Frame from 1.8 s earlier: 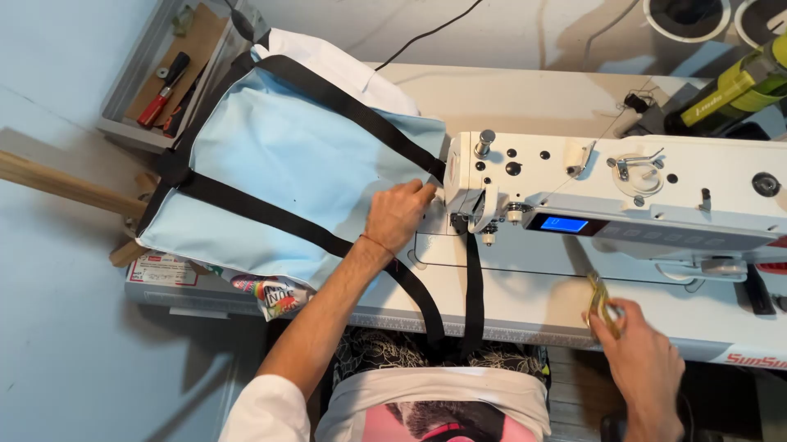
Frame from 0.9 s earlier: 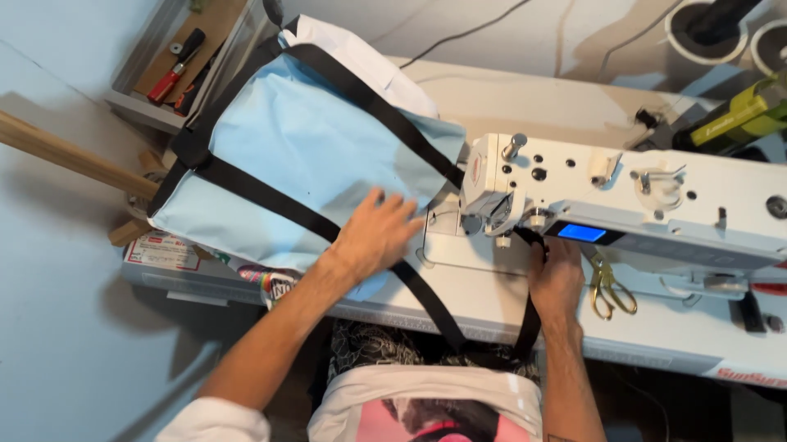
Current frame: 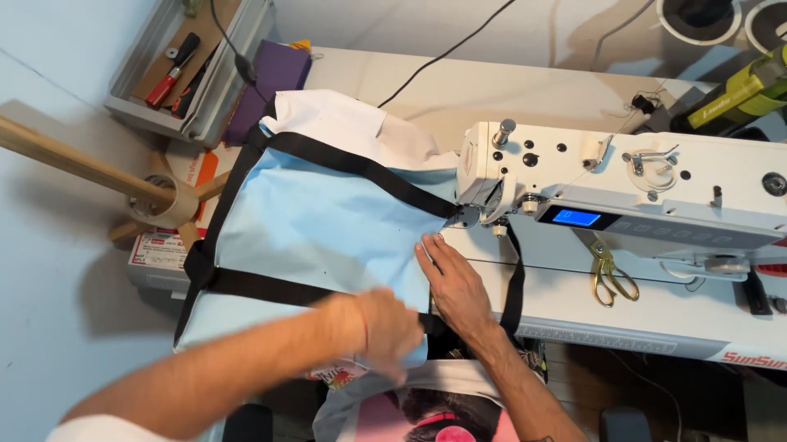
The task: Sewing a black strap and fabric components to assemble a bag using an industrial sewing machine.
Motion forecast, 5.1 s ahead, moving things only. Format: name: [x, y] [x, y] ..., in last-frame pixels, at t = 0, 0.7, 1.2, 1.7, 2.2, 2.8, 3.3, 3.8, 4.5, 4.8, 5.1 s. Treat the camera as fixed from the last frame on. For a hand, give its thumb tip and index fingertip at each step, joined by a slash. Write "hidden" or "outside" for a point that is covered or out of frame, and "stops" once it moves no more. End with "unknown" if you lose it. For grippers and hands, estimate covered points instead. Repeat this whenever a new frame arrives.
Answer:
light blue bag with black straps: [320, 233] [349, 249] [344, 246] [335, 228] stops
left hand: [403, 351]/[395, 329] [440, 177]/[441, 164] [422, 175]/[417, 177] [448, 174]/[454, 161] [432, 241]/[444, 190] [432, 243]/[443, 191] [431, 243]/[445, 191] [431, 243]/[444, 192] stops
right hand: [438, 277]/[421, 244] [448, 278]/[426, 250] [463, 303]/[430, 249] [449, 282]/[428, 251] [472, 251]/[489, 233] [490, 259]/[500, 262] [664, 296]/[664, 301] [467, 243]/[495, 230] [468, 243]/[488, 236] [469, 249]/[476, 246] [484, 299]/[490, 298]

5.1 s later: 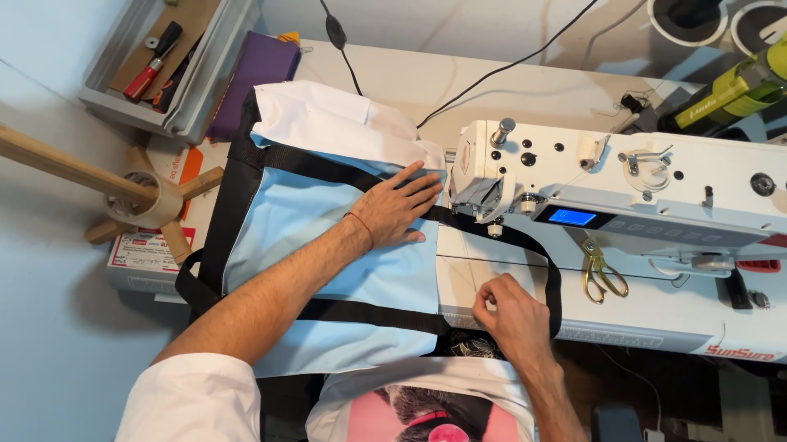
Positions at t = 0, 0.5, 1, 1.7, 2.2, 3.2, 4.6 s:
left hand: [422, 240]/[433, 193] [422, 241]/[433, 191] [427, 235]/[439, 197] [424, 240]/[444, 209] [421, 237]/[440, 219] [426, 254]/[434, 235] [427, 254]/[427, 204]
right hand: [479, 295]/[486, 295] [475, 287]/[480, 262] [464, 271]/[463, 269] [477, 237]/[491, 231] [487, 274]/[490, 272] [467, 231]/[459, 209] [514, 219]/[523, 234]

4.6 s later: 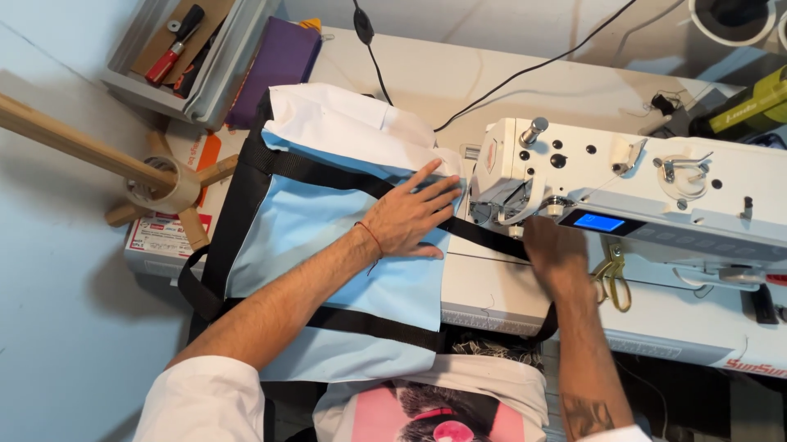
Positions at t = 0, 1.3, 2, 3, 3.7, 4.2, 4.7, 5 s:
light blue bag with black straps: [336, 238] [340, 242] [355, 240] [354, 242] [352, 238] stops
left hand: [439, 261]/[440, 210] [444, 264]/[455, 194] [460, 263]/[462, 193] [458, 221]/[465, 195] stops
right hand: [529, 228]/[536, 243] [441, 270]/[457, 233] [439, 282]/[465, 244] [439, 284]/[467, 244] stops

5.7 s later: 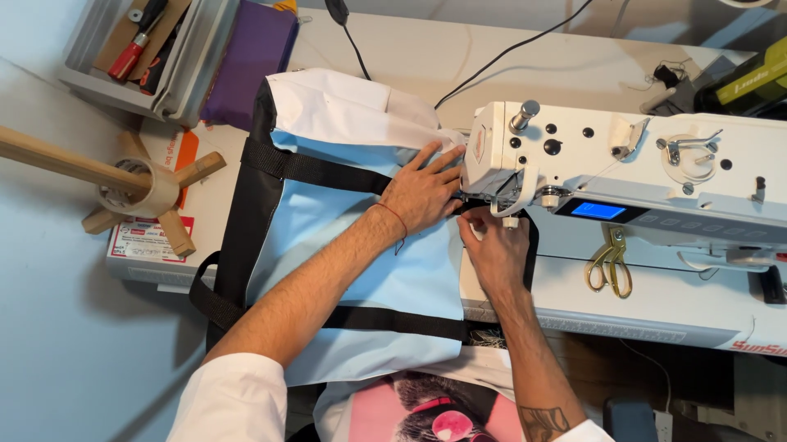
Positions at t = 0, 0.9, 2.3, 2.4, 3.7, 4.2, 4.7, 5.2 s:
light blue bag with black straps: [348, 228] [347, 228] [323, 214] [322, 220] [330, 220] [329, 217] [328, 225] [333, 225]
right hand: [460, 223]/[471, 221] [458, 234]/[469, 237] outside outside [695, 317]/[708, 312] [649, 298]/[683, 266] [648, 281]/[650, 266] [643, 280]/[652, 263]

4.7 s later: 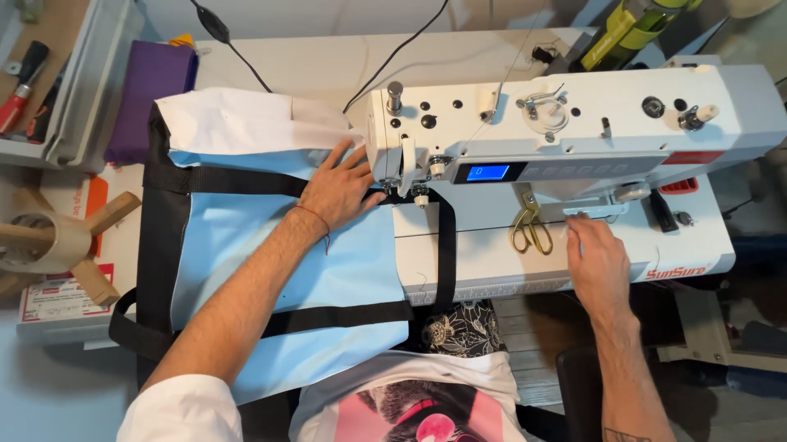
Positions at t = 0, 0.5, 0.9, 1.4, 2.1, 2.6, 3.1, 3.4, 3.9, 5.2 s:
light blue bag with black straps: [267, 243] [272, 242] [271, 241] [271, 237] [271, 229] [272, 221] [271, 219] [270, 229] stops
left hand: [382, 198]/[376, 172] [384, 198]/[374, 173] [385, 197]/[375, 173] [382, 193]/[376, 168] [382, 185]/[376, 158] [380, 183]/[381, 150] [381, 185]/[382, 153] [380, 189]/[378, 159] [382, 197]/[377, 170] [382, 187]/[380, 155]
right hand: [572, 232]/[571, 219] [567, 232]/[571, 215] [563, 238]/[587, 207] [560, 240]/[587, 207] [561, 239]/[587, 207] [563, 240]/[587, 206] [560, 242]/[573, 214] [561, 241]/[573, 213] [561, 240]/[574, 212] [563, 245]/[569, 216]

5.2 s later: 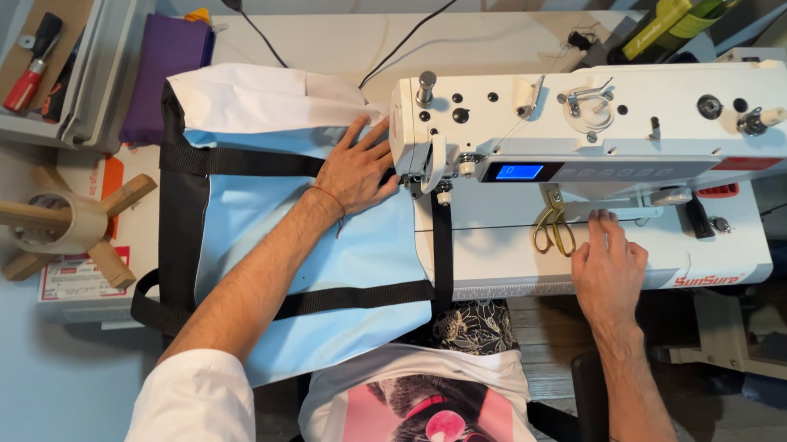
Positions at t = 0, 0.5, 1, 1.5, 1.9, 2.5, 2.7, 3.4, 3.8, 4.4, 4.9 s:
light blue bag with black straps: [289, 222] [292, 224] [293, 229] [292, 233] [294, 233] [295, 228] [295, 226] [299, 223] [297, 232] [307, 239] [356, 286]
left hand: [400, 180]/[399, 147] [400, 183]/[399, 150] [400, 190]/[397, 156] [401, 192]/[397, 161] [400, 191]/[396, 163] [400, 185]/[399, 150] [400, 183]/[399, 147] [399, 179]/[399, 146] [349, 146]/[360, 108] [220, 129]/[209, 116] [217, 160]/[198, 179]
right hand: [585, 247]/[594, 219] [584, 246]/[593, 219] [584, 244]/[593, 216] [583, 244]/[595, 213] [584, 242]/[615, 204] [586, 245]/[615, 207] [587, 245]/[616, 207] [598, 239]/[625, 207] [553, 272]/[550, 278] [425, 331]/[422, 329] [509, 275]/[491, 276]

